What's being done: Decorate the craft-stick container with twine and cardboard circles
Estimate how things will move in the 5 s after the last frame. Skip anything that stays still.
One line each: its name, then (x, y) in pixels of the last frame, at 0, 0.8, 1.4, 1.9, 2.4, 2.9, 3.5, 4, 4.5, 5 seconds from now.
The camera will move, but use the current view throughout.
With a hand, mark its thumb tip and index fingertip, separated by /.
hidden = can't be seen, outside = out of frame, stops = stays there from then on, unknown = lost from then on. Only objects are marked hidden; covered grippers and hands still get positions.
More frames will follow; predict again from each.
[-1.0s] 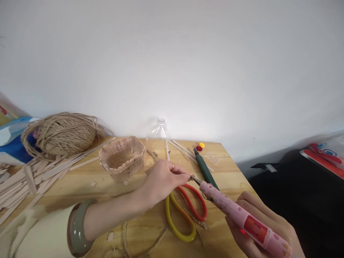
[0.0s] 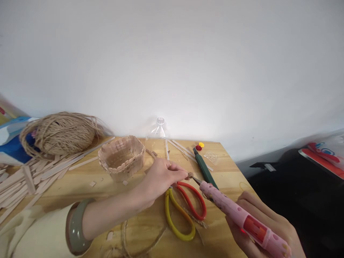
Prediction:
pink hot glue gun: (242, 218) (240, 185) (239, 175) stops
craft-stick container: (121, 158) (121, 158) (121, 158) (121, 158) (121, 158) (121, 158) (121, 158) (126, 157) (134, 153) (130, 152)
small cardboard circle: (190, 176) (190, 176) (190, 179) (189, 183) (182, 185) hidden hidden (138, 181) (129, 173) (119, 163)
left hand: (187, 174)/(187, 179) (187, 176)/(188, 182) (187, 179)/(188, 183) (187, 180)/(186, 185) (181, 183)/(179, 188) (170, 206)/(169, 212) (146, 191)/(154, 203) (119, 179)/(130, 153) (124, 169)/(124, 167) (130, 168)/(131, 155)

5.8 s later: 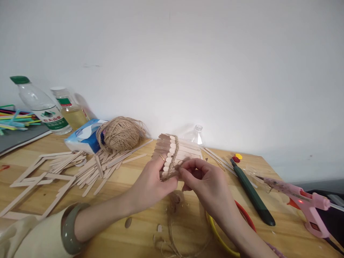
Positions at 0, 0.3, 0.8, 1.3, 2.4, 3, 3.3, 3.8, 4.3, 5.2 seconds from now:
craft-stick container: (179, 157) (179, 157) (178, 155) (182, 163) (182, 166) (182, 165) (182, 166) (181, 166) (180, 168) (173, 177)
small cardboard circle: (177, 168) (177, 168) (176, 168) (173, 168) (173, 171) (172, 172) (172, 172) (172, 173) (172, 175) (168, 173)
left hand: (180, 174)/(184, 168) (176, 169)/(181, 167) (172, 165)/(168, 172) (168, 160)/(167, 171) (178, 169)/(184, 162) (179, 169)/(183, 162) (178, 168)/(182, 163) (171, 164)/(181, 164) (165, 157)/(186, 155) (180, 150)/(170, 166)
right hand: (180, 169)/(179, 174) (180, 170)/(180, 175) (178, 170)/(181, 171) (196, 176)/(181, 169) (197, 179)/(182, 174) (198, 180)/(184, 177) (198, 180)/(184, 176) (198, 180)/(183, 177) (190, 187)/(174, 178) (177, 182)/(177, 157)

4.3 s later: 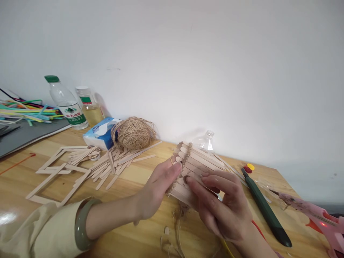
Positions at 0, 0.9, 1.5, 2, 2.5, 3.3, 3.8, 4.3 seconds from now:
craft-stick container: (195, 173) (183, 182) (183, 166) (185, 167) (198, 186) (198, 189) (196, 186) (195, 187)
small cardboard circle: (187, 179) (180, 176) (180, 173) (180, 170) (190, 199) (190, 206) (188, 198) (187, 199)
left hand: (182, 161)/(202, 161) (194, 155)/(182, 170) (177, 181)/(175, 176) (182, 185)/(178, 169) (196, 230)/(192, 187) (197, 235)/(192, 188) (193, 222)/(189, 184) (192, 222)/(191, 184)
right hand: (204, 193)/(189, 183) (187, 187)/(190, 162) (190, 176)/(192, 175) (208, 177)/(208, 173) (214, 213)/(214, 218) (205, 216)/(208, 224) (203, 205)/(200, 211) (206, 205)/(201, 209)

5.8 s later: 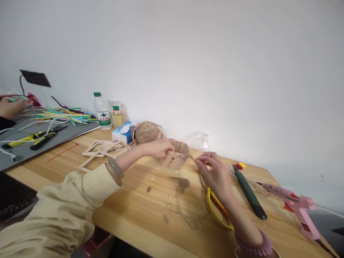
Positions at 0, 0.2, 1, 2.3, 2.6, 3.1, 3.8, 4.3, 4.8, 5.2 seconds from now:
cut length of twine: (188, 216) (188, 216) (188, 216) (188, 216) (188, 216) (188, 216) (188, 216) (185, 203) (183, 199) (184, 191)
brown cardboard scrap: (181, 183) (181, 183) (180, 181) (180, 181) (180, 181) (181, 180) (184, 180) (172, 169) (167, 180) (167, 180)
left hand: (168, 156)/(170, 158) (167, 157)/(170, 158) (166, 150)/(172, 151) unknown
right hand: (198, 160)/(196, 163) (199, 162)/(195, 161) (189, 171)/(188, 173) (199, 179)/(196, 182) (198, 183)/(194, 183) (194, 181)/(191, 186) (200, 174)/(195, 172) (190, 179)/(188, 190) (178, 173)/(177, 170) (177, 170)/(177, 169)

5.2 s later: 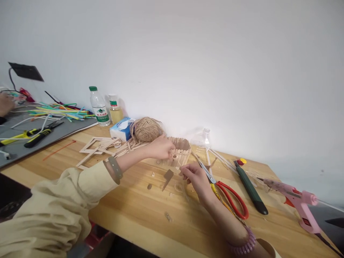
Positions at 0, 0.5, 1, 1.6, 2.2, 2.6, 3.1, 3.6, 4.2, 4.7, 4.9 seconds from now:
craft-stick container: (178, 153) (185, 149) (183, 150) (182, 151) (183, 152) (183, 150) (183, 150) (183, 150) (184, 150) (181, 146) (182, 145)
small cardboard circle: (175, 158) (180, 153) (179, 155) (177, 156) (177, 155) (177, 153) (177, 152) (178, 153) (178, 155) (174, 145) (174, 144)
cut length of twine: (185, 188) (185, 181) (183, 182) (184, 183) (184, 184) (186, 187) (185, 187) (183, 188) (183, 188) (181, 167) (183, 168)
left hand: (171, 156)/(169, 156) (179, 161)/(179, 155) (180, 156)/(177, 156) (177, 159)/(173, 157) (177, 156)/(176, 154) (177, 153)/(181, 149) (173, 158)/(182, 137) (175, 160)/(183, 141) (180, 161)/(182, 141) (179, 152)/(180, 139) (178, 151)/(181, 137)
right hand: (179, 167)/(178, 165) (186, 167)/(185, 173) (185, 168)/(184, 173) (184, 172)/(184, 177) (186, 168)/(186, 175) (185, 167)/(184, 177) (185, 169)/(184, 176) (185, 168)/(185, 174) (185, 168)/(185, 174) (186, 169)/(185, 175) (183, 164)/(184, 174)

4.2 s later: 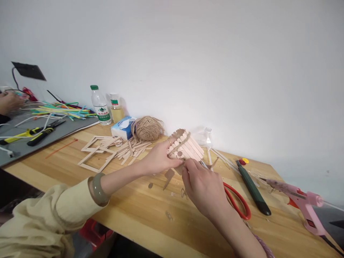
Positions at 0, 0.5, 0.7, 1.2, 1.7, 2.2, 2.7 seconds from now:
craft-stick container: (185, 149) (182, 145) (183, 144) (182, 142) (183, 142) (185, 141) (185, 139)
small cardboard circle: (180, 154) (175, 144) (176, 143) (175, 142) (176, 140) stops
cut length of twine: (184, 188) (183, 166) (185, 167) (185, 162) (187, 162) stops
left hand: (181, 161)/(183, 140) (180, 151)/(182, 138) (180, 150)/(182, 136) (180, 149)/(184, 135) (181, 147)/(182, 136) (176, 152)/(184, 135) (183, 149)/(185, 130)
right hand: (186, 167)/(186, 173) (187, 168)/(186, 174) (184, 163)/(185, 174) (183, 160)/(187, 169) (185, 156)/(189, 168) (187, 156)/(191, 168) (187, 155)/(192, 167)

